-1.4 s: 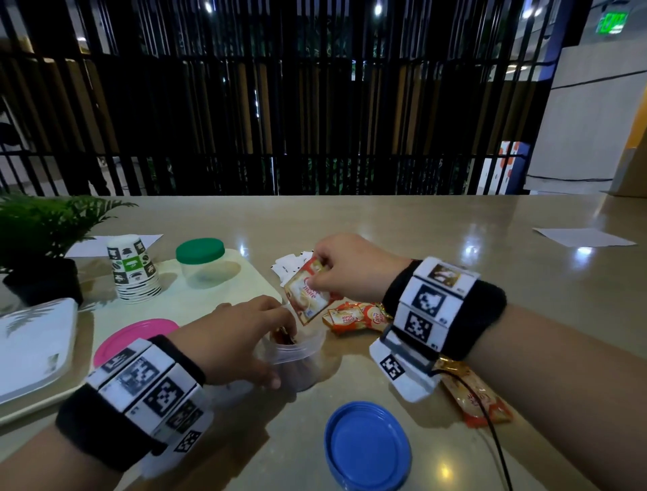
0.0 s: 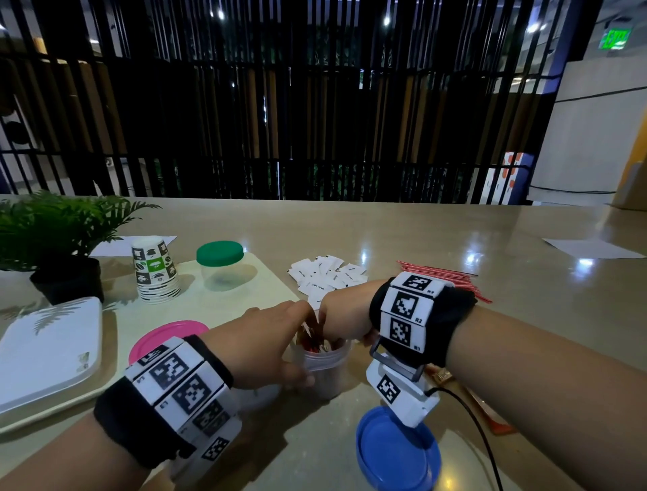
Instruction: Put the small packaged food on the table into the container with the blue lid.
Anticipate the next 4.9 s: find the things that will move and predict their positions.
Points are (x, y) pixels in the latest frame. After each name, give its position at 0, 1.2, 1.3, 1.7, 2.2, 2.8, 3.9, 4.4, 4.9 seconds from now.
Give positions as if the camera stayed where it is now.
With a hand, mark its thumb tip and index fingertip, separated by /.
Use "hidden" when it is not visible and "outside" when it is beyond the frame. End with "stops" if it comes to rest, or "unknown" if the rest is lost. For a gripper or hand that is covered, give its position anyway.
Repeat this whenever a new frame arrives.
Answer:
orange creamer sachet: hidden (363, 322) (362, 323) (367, 315) (340, 287) (332, 314) (313, 332) (317, 343) (327, 342)
left hand: (315, 378)/(313, 324) (318, 379)/(327, 336) (318, 378)/(327, 335) (318, 377)/(327, 334) (317, 380)/(327, 335) (317, 378)/(327, 334) (316, 377)/(315, 324) (317, 373)/(333, 329) (325, 376)/(346, 315)
right hand: (326, 327)/(325, 324) (378, 339)/(361, 315) (377, 343)/(359, 318) (377, 311)/(370, 313) (350, 273)/(328, 283) (340, 287)/(317, 305) (325, 333)/(328, 336) (325, 331)/(319, 338) (370, 310)/(362, 303)

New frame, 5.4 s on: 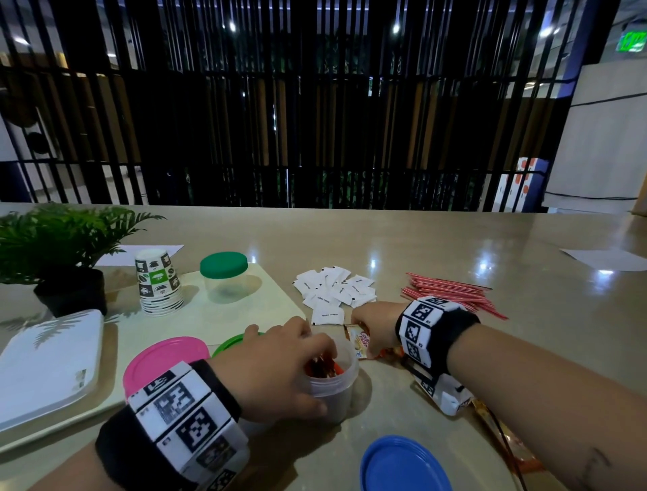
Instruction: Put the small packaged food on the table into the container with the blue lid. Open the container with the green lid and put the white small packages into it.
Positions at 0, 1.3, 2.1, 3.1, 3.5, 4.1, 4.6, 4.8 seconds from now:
orange creamer sachet: (361, 342) (330, 353) (332, 359) (332, 362) (335, 364) (337, 356) stops
light green round lid: (231, 344) (231, 344) (231, 344) (231, 344) (231, 344) (231, 344) (239, 361) (240, 361)
left hand: (334, 401)/(340, 348) (332, 399)/(338, 341) (331, 402)/(329, 338) (330, 404)/(332, 337) (332, 401)/(335, 345) (247, 415)/(253, 302) (229, 415)/(234, 333) (229, 411)/(236, 334)
right hand: (369, 354)/(356, 329) (331, 326)/(346, 337) (326, 342)/(332, 346) (329, 346)/(336, 344) (339, 345)/(337, 351) (272, 322)/(291, 321) (215, 406)/(247, 336) (225, 401)/(247, 338)

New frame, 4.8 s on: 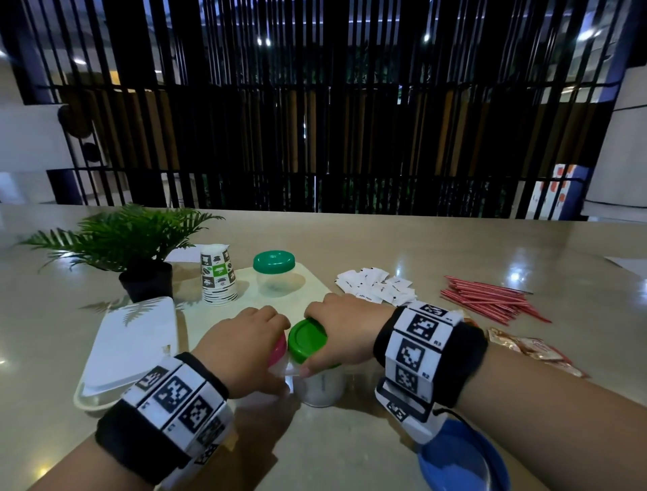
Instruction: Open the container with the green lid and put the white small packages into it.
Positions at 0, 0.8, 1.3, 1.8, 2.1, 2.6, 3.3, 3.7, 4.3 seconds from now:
light green round lid: (309, 340) (313, 342) (310, 341) (314, 344) (309, 341) (311, 335) (394, 380) (378, 452) (380, 451)
left hand: (295, 387)/(296, 321) (297, 390)/(298, 321) (297, 389)/(299, 320) (298, 389)/(300, 320) (298, 389)/(300, 321) (298, 388)/(297, 321) (328, 374)/(303, 325) stops
right hand: (296, 375)/(308, 324) (300, 380)/(300, 305) (293, 377)/(303, 314) (316, 380)/(292, 299) (293, 372)/(303, 309) (305, 365)/(283, 303) (377, 420)/(381, 364) (375, 482)/(369, 438) outside/(348, 443)

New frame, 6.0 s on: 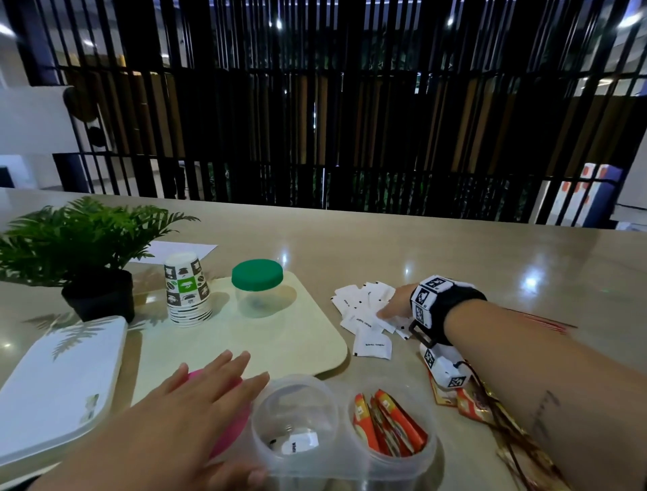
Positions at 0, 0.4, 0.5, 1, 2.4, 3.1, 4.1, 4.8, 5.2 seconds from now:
bunch of white sugar packets: (379, 306) (380, 307) (379, 307) (377, 305) (358, 269) (369, 302) (322, 301) (311, 311) (294, 399)
left hand: outside/(293, 390) outside/(294, 388) outside/(294, 390) outside/(290, 379) (398, 328)/(376, 278) (368, 333)/(368, 312) (291, 288)/(305, 280) (297, 324)/(294, 324) (294, 462)/(278, 392)
right hand: (381, 317)/(398, 318) (366, 325)/(389, 315) (368, 325)/(392, 313) (382, 322)/(390, 299) (324, 282)/(341, 285) (379, 232)/(384, 242) (331, 300)/(356, 295) (319, 300)/(314, 295) (299, 377)/(294, 382)

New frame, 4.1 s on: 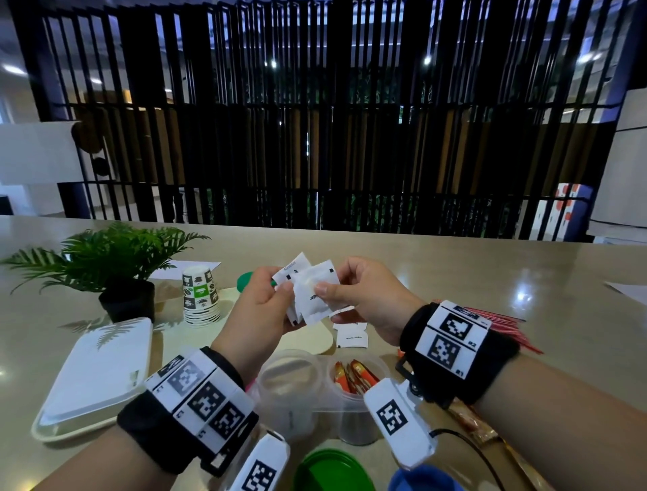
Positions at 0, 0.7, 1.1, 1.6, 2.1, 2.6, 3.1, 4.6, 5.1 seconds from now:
bunch of white sugar packets: (308, 290) (301, 295) (291, 359) (290, 383) (291, 389) (298, 398) stops
left hand: (286, 280)/(296, 275) (291, 304)/(288, 304) (289, 391)/(277, 357) (292, 411)/(287, 366) (290, 413)/(285, 375) (282, 413)/(284, 382) (299, 412)/(297, 354) (299, 431)/(298, 379) (299, 416)/(301, 378)
right hand: (314, 287)/(331, 283) (305, 287)/(302, 284) (292, 343)/(289, 345) (284, 380)/(286, 380) (291, 377)/(281, 375) (289, 378)/(288, 379) (297, 371)/(288, 379) (310, 375)/(284, 384) (315, 359)/(297, 365)

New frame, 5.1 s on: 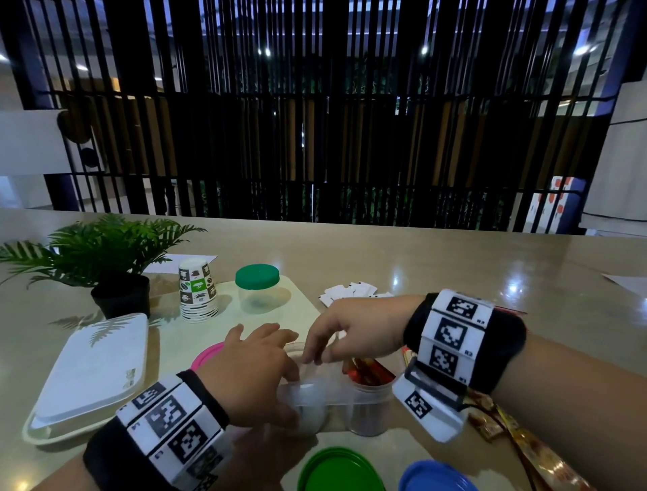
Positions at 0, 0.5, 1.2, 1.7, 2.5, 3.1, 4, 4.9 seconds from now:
bunch of white sugar packets: (376, 302) (376, 302) (378, 304) (378, 305) (366, 264) (346, 286) (329, 296) (327, 298)
left hand: (305, 416)/(305, 375) (322, 397)/(315, 377) (295, 399)/(299, 390) (301, 386)/(312, 384) (339, 363)/(321, 319) (338, 275)/(330, 280) (303, 283)/(305, 294) (303, 278)/(318, 276)
right hand: (321, 357)/(302, 363) (375, 279)/(376, 285) (370, 313)/(380, 304) (378, 322)/(383, 312) (365, 271)/(358, 261) (336, 301)/(340, 266) (350, 291)/(346, 296) (335, 285)/(339, 285)

